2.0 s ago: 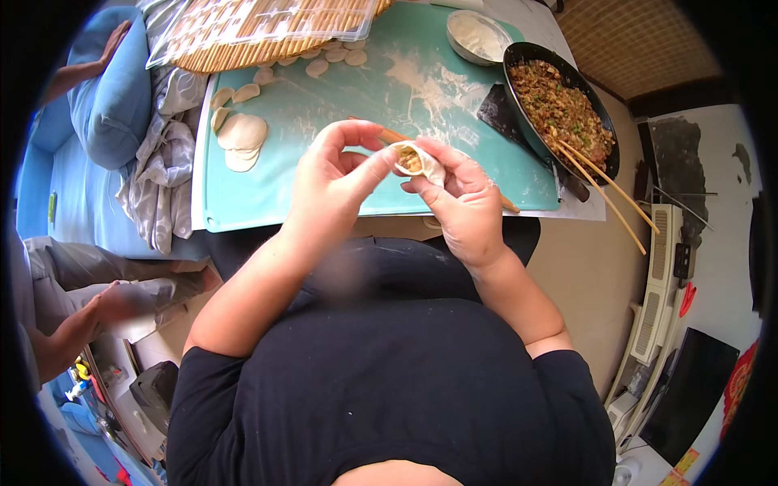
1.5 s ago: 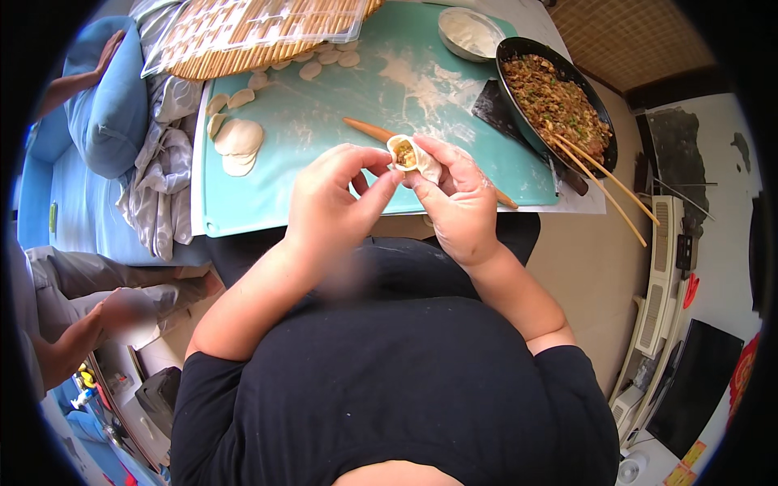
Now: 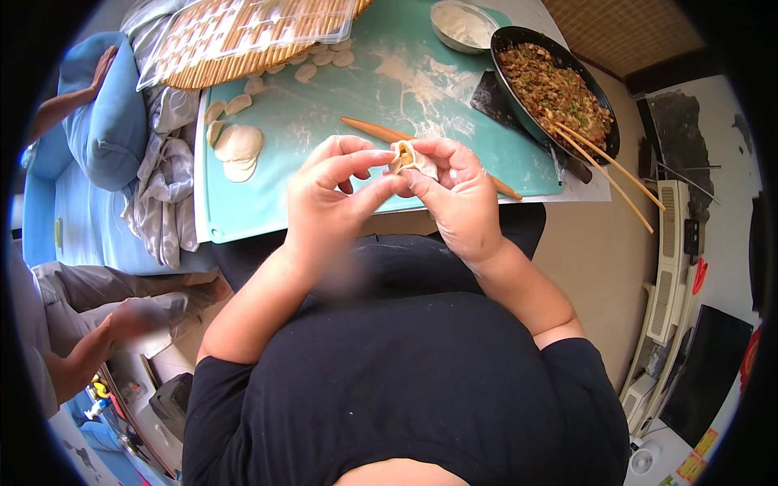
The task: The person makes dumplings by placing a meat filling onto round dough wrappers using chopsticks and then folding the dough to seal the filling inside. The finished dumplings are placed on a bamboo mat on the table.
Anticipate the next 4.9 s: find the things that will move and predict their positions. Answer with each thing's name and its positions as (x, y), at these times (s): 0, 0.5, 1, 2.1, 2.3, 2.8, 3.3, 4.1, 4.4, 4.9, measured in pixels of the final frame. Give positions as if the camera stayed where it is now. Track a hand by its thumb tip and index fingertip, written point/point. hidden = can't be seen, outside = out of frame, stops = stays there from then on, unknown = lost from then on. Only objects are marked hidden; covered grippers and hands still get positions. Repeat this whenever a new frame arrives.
filled dough dumpling: (411, 159) (411, 165) (412, 174) (414, 193) (413, 193) (405, 192) (398, 191) (381, 168) (381, 174) (379, 183)
left hand: (395, 182)/(389, 158) (389, 177)/(388, 169) (395, 187)/(398, 156) (401, 197)/(410, 169) (398, 192)/(407, 174) (392, 194)/(398, 160) (374, 182)/(385, 160) (381, 178)/(379, 150) (385, 187)/(381, 148) (386, 199)/(389, 159)
right hand: (410, 173)/(407, 145) (416, 175)/(407, 150) (416, 184)/(407, 157) (427, 181)/(394, 164) (424, 179)/(393, 166) (427, 175)/(391, 165) (426, 166)/(384, 165) (415, 162)/(412, 185) (410, 164)/(413, 166) (404, 180)/(420, 190)

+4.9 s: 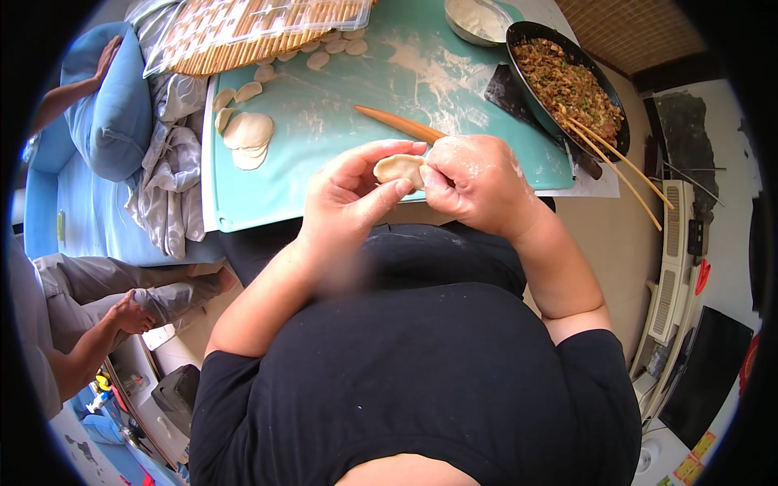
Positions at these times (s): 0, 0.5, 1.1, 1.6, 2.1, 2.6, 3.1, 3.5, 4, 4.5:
filled dough dumpling: (400, 171) (387, 158) (384, 169) (387, 183) (318, 157) (283, 85) stops
round dough wrapper: (252, 130) (252, 130) (252, 130) (252, 130) (252, 130) (253, 132) (255, 133) (255, 133) (263, 117) (438, 85)
pair of long wooden chopsticks: (619, 169) (619, 169) (619, 169) (619, 169) (619, 169) (619, 169) (619, 169) (619, 169) (619, 169) (630, 146)
left hand: (407, 187)/(410, 148) (395, 170)/(391, 126) (385, 180)/(385, 134) (389, 183)/(393, 139) (337, 163)/(328, 138) (296, 90)/(289, 77) (255, 116)/(250, 114) (254, 128)/(246, 126) (243, 120)/(248, 112) (355, 75)/(405, 66)
right hand: (426, 168)/(441, 179) (418, 175)/(432, 185) (410, 185)/(422, 182) (408, 172)/(417, 176) (435, 151)/(435, 165) (444, 167)/(443, 184) (460, 154)/(456, 171) (475, 155)/(471, 170) (600, 192)/(596, 189) (633, 132)/(620, 129)

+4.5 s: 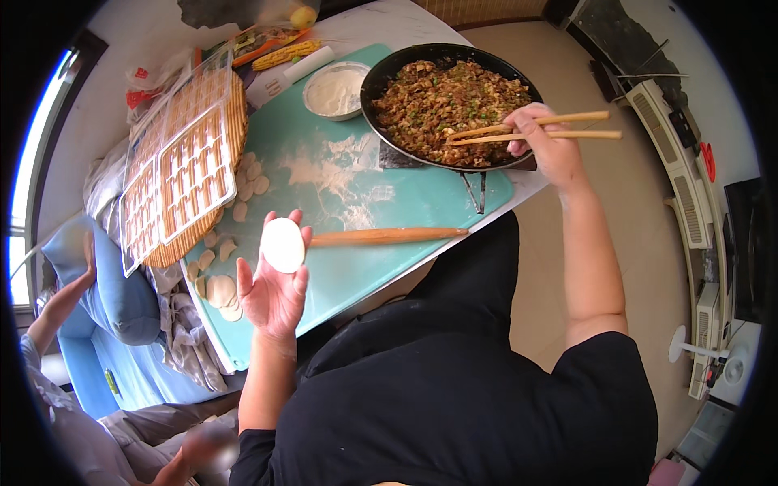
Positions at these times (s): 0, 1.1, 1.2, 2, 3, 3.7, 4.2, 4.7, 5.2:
round dough wrapper: (282, 245) (330, 238) (329, 239) (348, 205) (364, 180) (395, 216) (368, 205) (363, 212) (364, 225)
pair of long wooden chopsticks: (531, 129) (517, 77) (513, 77) (502, 86) (512, 123) (508, 149) (483, 144) (471, 154) (484, 152)
left hand: (239, 258)/(276, 215) (321, 235)/(333, 217) (320, 235)/(333, 218) (333, 199)/(354, 182) (348, 164)/(374, 156) (357, 177)/(415, 183) (332, 177)/(383, 170) (330, 184)/(378, 180) (331, 185)/(388, 187)
right hand: (526, 110)/(514, 115) (506, 56)/(492, 67) (499, 57)/(486, 68) (512, 66)/(498, 77) (568, 101)/(534, 103) (553, 93)/(533, 116) (541, 102)/(518, 118) (526, 105)/(500, 120) (534, 88)/(519, 112)

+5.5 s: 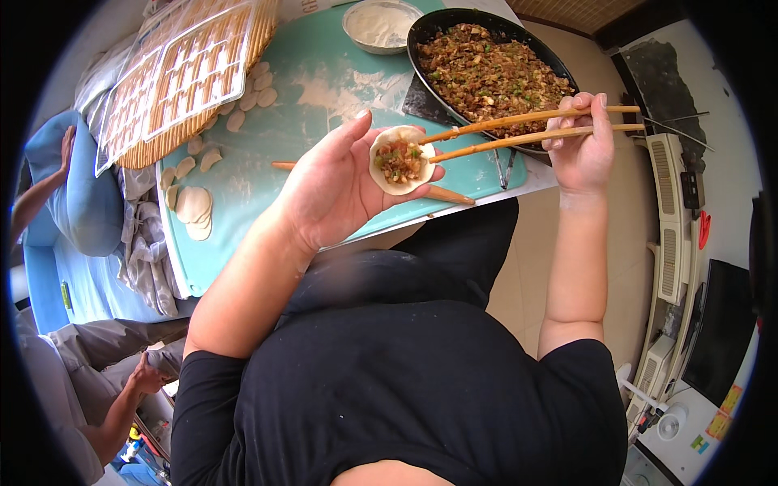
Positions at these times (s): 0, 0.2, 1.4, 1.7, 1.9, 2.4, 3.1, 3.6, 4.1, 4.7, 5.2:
round dough wrapper: (402, 160) (406, 159) (421, 147) (422, 142) (428, 147) (426, 145) (429, 141) (427, 140) (426, 146) (422, 150) (415, 141)
pair of long wooden chopsticks: (531, 128) (522, 132) (534, 131) (541, 146) (540, 147) (538, 130) (557, 155) (552, 127) (559, 155) (541, 151) (538, 140)
left hand: (363, 109)/(426, 132) (366, 106)/(431, 130) (388, 99)/(442, 122) (386, 95)/(441, 117) (392, 98)/(445, 124) (392, 99)/(444, 123) (398, 92)/(449, 120) (394, 95)/(444, 120) (392, 99)/(447, 121) (386, 103)/(439, 124) (376, 102)/(433, 114)
right hand: (600, 97)/(578, 107) (590, 102)/(564, 112) (606, 117)/(580, 122) (622, 131)/(592, 134) (617, 132)/(583, 134) (604, 122)/(586, 124) (628, 158)/(588, 149) (616, 136)/(594, 134) (635, 147)/(609, 148) (609, 135)/(580, 139) (608, 139)/(580, 136)

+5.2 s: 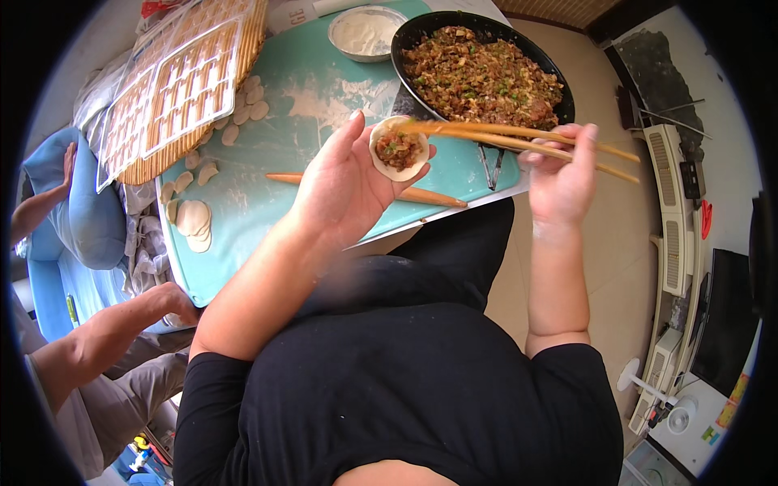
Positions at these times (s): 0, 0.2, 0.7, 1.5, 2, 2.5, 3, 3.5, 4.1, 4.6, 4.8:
round dough wrapper: (399, 148) (391, 146) (379, 154) (350, 182) (343, 209) (347, 215) (338, 231) (340, 240) (334, 237) (325, 236) (321, 235)
pair of long wooden chopsticks: (523, 139) (571, 131) (557, 154) stops
left hand: (357, 112)/(416, 119) (351, 112)/(409, 117) (343, 124)/(398, 125) (314, 157)/(359, 149) (338, 195)/(364, 177) (336, 196)/(363, 177) (366, 250)/(363, 188) (362, 251)/(347, 164) (354, 249)/(348, 202) (343, 244)/(336, 203) (342, 244)/(332, 200)
right hand: (596, 132)/(567, 131) (618, 134)/(592, 129) (526, 166)/(516, 186) (394, 220)/(378, 177) (367, 238)/(356, 234) (353, 233)/(352, 231) (362, 235)/(364, 228) (365, 240)/(353, 216) (359, 239)/(352, 236) (348, 234)/(340, 230) (347, 231)/(338, 227)

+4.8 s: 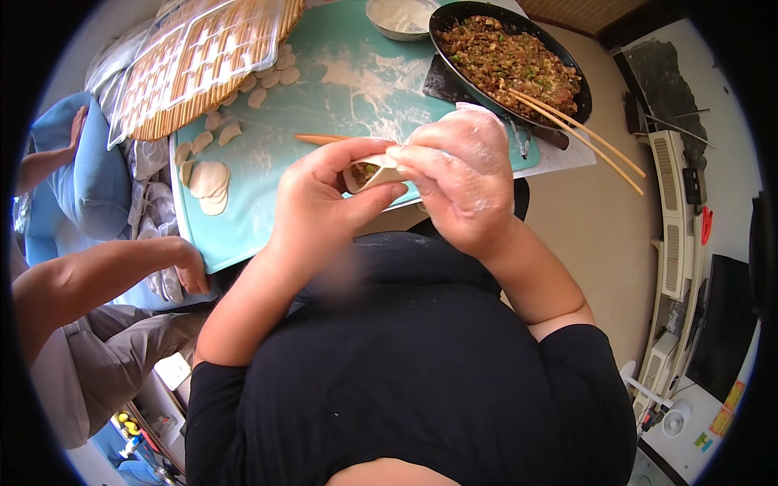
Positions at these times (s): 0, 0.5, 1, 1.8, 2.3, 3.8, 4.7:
round dough wrapper: (374, 174) (374, 159) (376, 161) (371, 159) (367, 157) (377, 174) (378, 182)
left hand: (389, 190)/(383, 146) (388, 184)/(377, 132) (387, 181)/(375, 135) (386, 184)/(377, 133) (385, 173)/(373, 130) (396, 191)/(387, 149) (405, 196)/(395, 151)
right hand: (408, 166)/(403, 158) (448, 146)/(446, 143) (404, 175)/(415, 169) (413, 159)/(413, 146) (395, 169)/(408, 159) (403, 174)/(400, 159) (403, 182)/(401, 174)

